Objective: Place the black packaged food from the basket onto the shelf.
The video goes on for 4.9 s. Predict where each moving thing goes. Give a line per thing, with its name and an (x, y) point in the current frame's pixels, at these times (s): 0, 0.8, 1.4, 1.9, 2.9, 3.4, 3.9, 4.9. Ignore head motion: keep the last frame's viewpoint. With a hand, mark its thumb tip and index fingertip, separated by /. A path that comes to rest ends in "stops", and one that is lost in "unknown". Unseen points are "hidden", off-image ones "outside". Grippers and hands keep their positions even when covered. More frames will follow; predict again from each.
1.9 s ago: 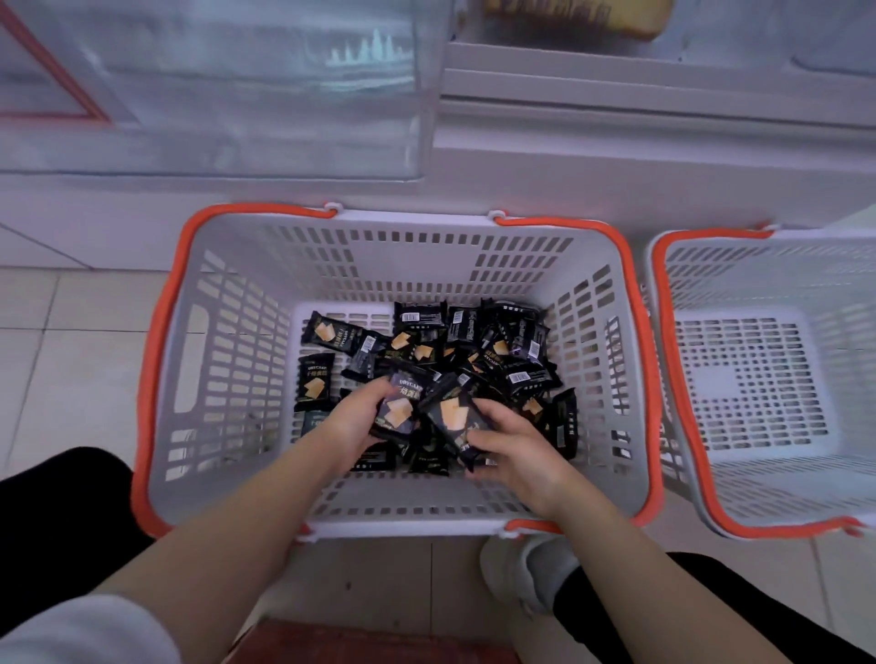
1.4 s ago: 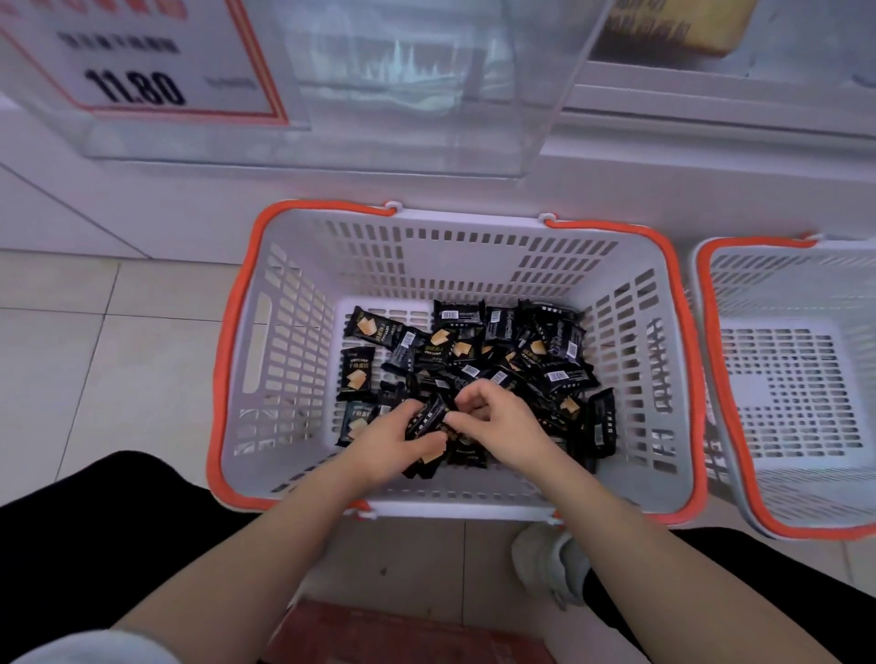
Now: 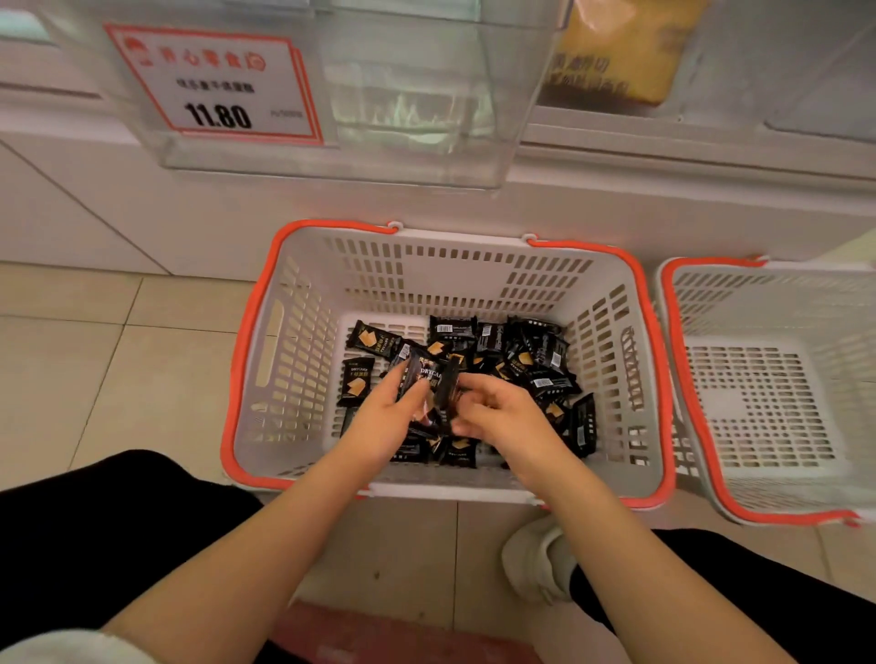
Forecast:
bunch of black snack packets: (428, 390) (439, 408) (408, 424) (413, 414) (426, 422) (418, 428) (420, 402) (464, 274)
left hand: (425, 379)/(434, 367) (442, 391)/(419, 367) (426, 415)/(401, 388) (429, 398)/(407, 377) (441, 422)/(415, 366) (433, 417)/(402, 380) (433, 384)/(397, 354) (500, 299)/(434, 159)
right hand: (453, 402)/(445, 379) (447, 400)/(446, 421) (549, 402)/(537, 362) (497, 399)/(497, 368) (462, 408)/(458, 407) (541, 421)/(549, 398) (495, 443)/(504, 423) (479, 299)/(426, 318)

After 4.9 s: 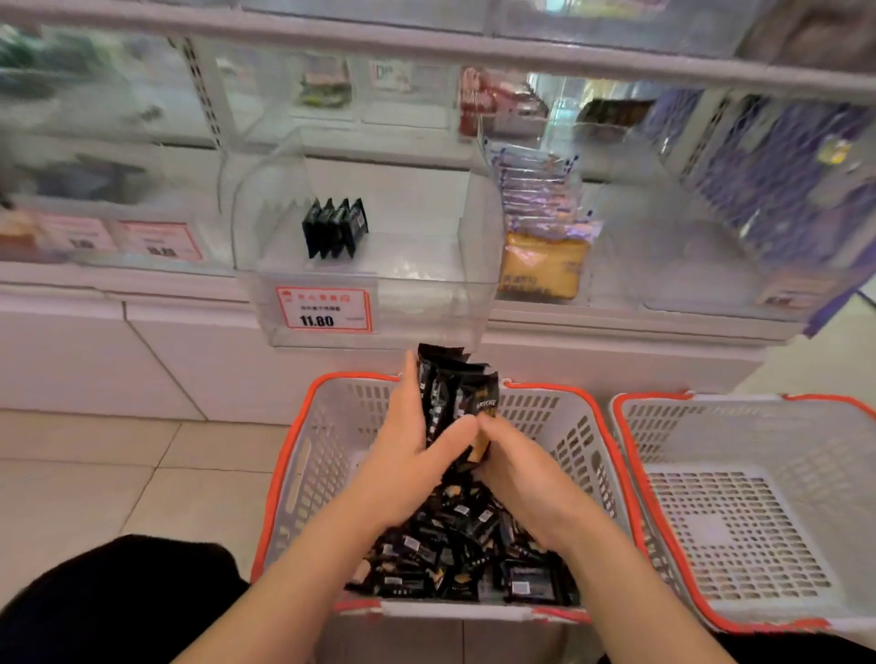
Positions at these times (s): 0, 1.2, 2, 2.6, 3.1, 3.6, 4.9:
bunch of black snack packets: (456, 404) (405, 254) (380, 242) (386, 241) (384, 213) (388, 224) hidden
left hand: (475, 412)/(436, 339) (351, 236)/(358, 228) (355, 260)/(351, 226) (347, 237)/(347, 219) (376, 205)/(377, 199) (463, 448)/(456, 446) (484, 528)/(480, 509)
right hand: (466, 417)/(433, 430) (379, 228)/(438, 216) (390, 243)/(393, 212) (405, 238)/(402, 214) (398, 201)/(401, 199) (506, 452)/(508, 452) (536, 518)/(539, 516)

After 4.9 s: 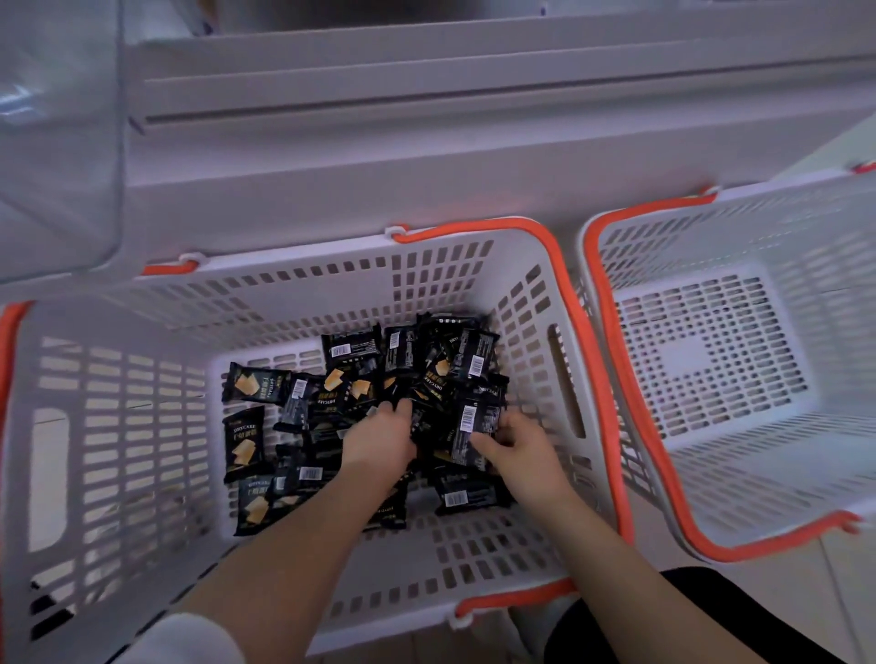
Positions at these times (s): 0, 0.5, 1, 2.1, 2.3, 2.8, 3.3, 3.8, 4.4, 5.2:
bunch of black snack packets: (474, 430) (489, 432) (372, 472) (334, 496) (345, 494) (347, 522) (428, 482) (477, 450) (471, 448) hidden
left hand: (407, 436)/(401, 409) (409, 428)/(401, 408) (362, 464)/(382, 457) (339, 484)/(314, 453) (347, 475)/(353, 442) (341, 489)/(366, 470) (339, 494)/(349, 474) (427, 490)/(389, 493) (392, 486)/(390, 448) unknown
right hand: (470, 431)/(474, 429) (483, 438)/(488, 427) (430, 506)/(405, 475) (448, 465)/(465, 429) (407, 474)/(435, 432) (372, 468)/(375, 442) (399, 473)/(432, 429) (450, 445)/(474, 404) (450, 451)/(470, 410) unknown

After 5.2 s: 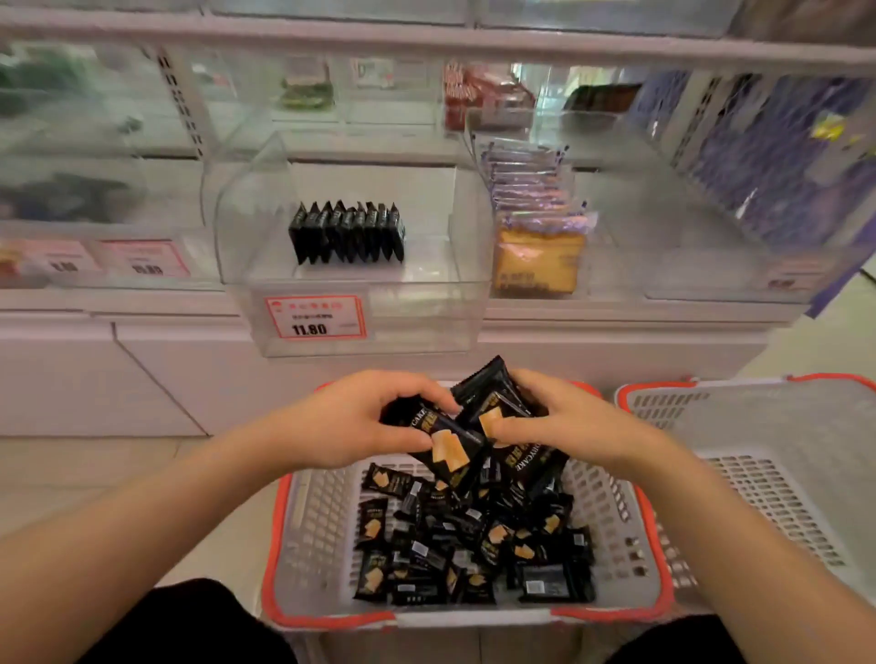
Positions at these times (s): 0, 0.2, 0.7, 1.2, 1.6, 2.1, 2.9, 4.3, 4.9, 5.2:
bunch of black snack packets: (506, 427) (480, 368) (395, 228) (416, 220) (409, 227) (417, 223) stops
black snack packet: (441, 441) (435, 381) (383, 223) hidden hidden hidden hidden hidden hidden hidden
black snack packet: hidden hidden hidden hidden hidden hidden hidden (533, 574) (543, 491) (526, 420)
black snack packet: hidden hidden hidden hidden hidden hidden hidden (431, 549) (459, 516) (452, 405)
left hand: (434, 443)/(464, 405) (420, 386)/(427, 332) (379, 205)/(365, 171) (368, 232)/(370, 212) (399, 253)/(391, 222) (402, 236)/(389, 210) (422, 228)/(427, 225) (408, 561)/(431, 527) (457, 510)/(470, 521) (448, 377)/(483, 397)
right hand: (477, 422)/(466, 387) (443, 353)/(429, 329) (361, 229)/(367, 210) (426, 207)/(453, 164) (417, 210)/(440, 175) (423, 224)/(415, 209) (463, 238)/(454, 234) (539, 565)/(528, 546) (547, 456)/(506, 469) (520, 392)/(485, 395)

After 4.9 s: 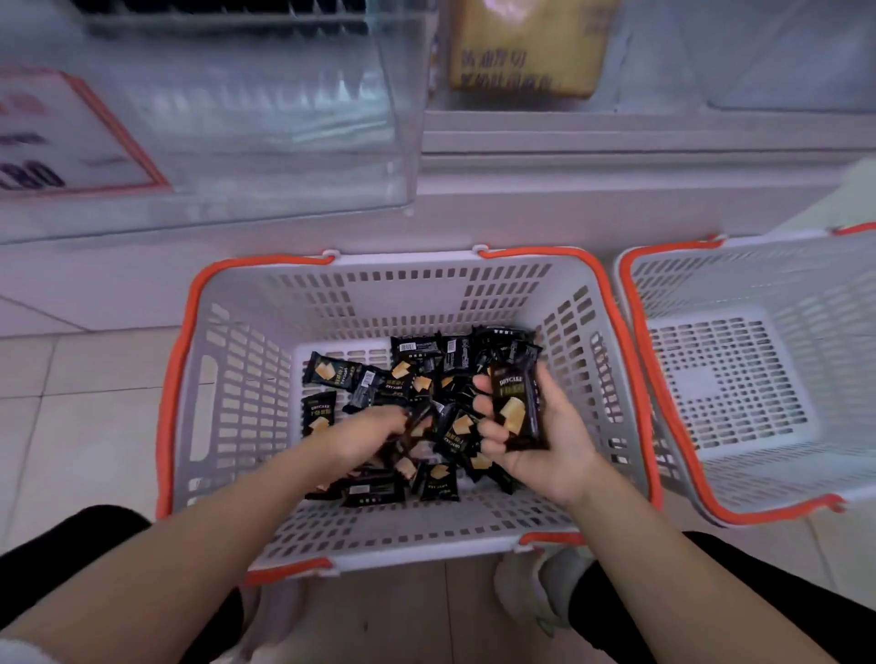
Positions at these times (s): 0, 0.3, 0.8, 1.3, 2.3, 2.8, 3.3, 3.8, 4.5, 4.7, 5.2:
black snack packet: (516, 404) (500, 348) outside outside outside outside stops
black snack packet: (411, 430) (366, 334) outside hidden hidden outside outside outside outside stops
left hand: (409, 423)/(424, 434) (353, 282)/(424, 317) outside outside outside outside outside outside (117, 221)/(145, 209) (337, 393)/(341, 382) (382, 475)/(390, 457)
right hand: (525, 362)/(469, 383) (491, 308)/(429, 305) outside outside outside outside outside (6, 37)/outside (266, 243)/(249, 251) (413, 397)/(418, 405) (513, 467)/(478, 445)

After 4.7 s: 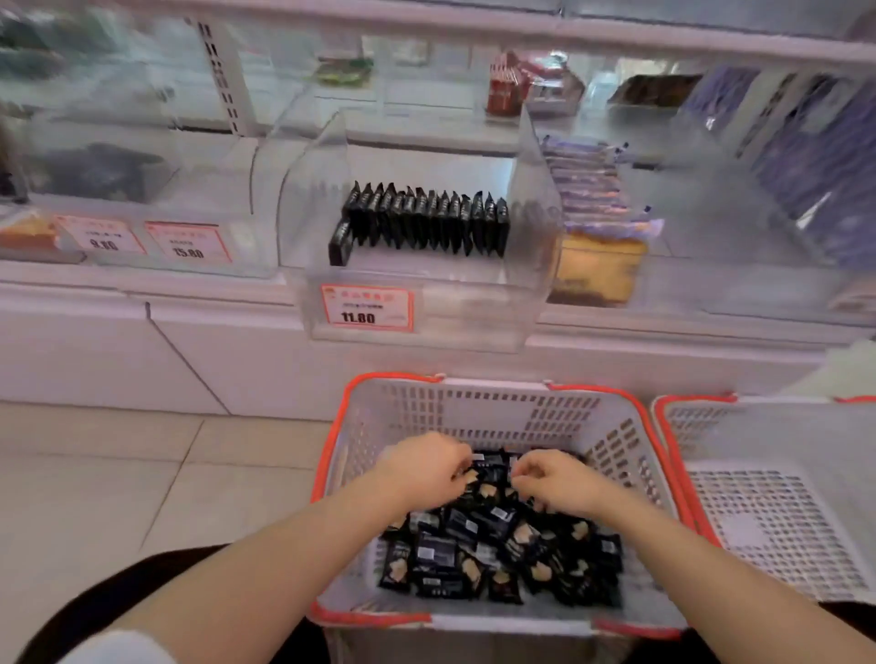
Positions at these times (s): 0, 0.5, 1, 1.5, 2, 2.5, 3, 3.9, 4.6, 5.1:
black snack packet: hidden hidden (440, 551) (434, 558) (469, 512) (501, 510) (506, 526) (490, 520) (480, 543) (478, 548)
black snack packet: hidden hidden (545, 572) (541, 532) (555, 518) (523, 505) (536, 537) (524, 525) (483, 545) (479, 548)
left hand: (461, 467)/(459, 462) (457, 566)/(461, 554) (427, 555)/(435, 528) (433, 571)/(429, 547) (474, 503)/(481, 503) (502, 471)/(534, 492) (496, 490)/(533, 511) (512, 520)/(484, 487) (487, 530)/(465, 522) (472, 539)/(480, 548)
right hand: (509, 480)/(510, 487) (572, 579)/(538, 555) (556, 569)/(537, 549) (531, 534)/(517, 526) (541, 509)/(532, 504) (516, 516)/(516, 464) (528, 532)/(513, 531) (509, 544)/(517, 527) (579, 576)/(561, 568) (545, 556)/(535, 539)

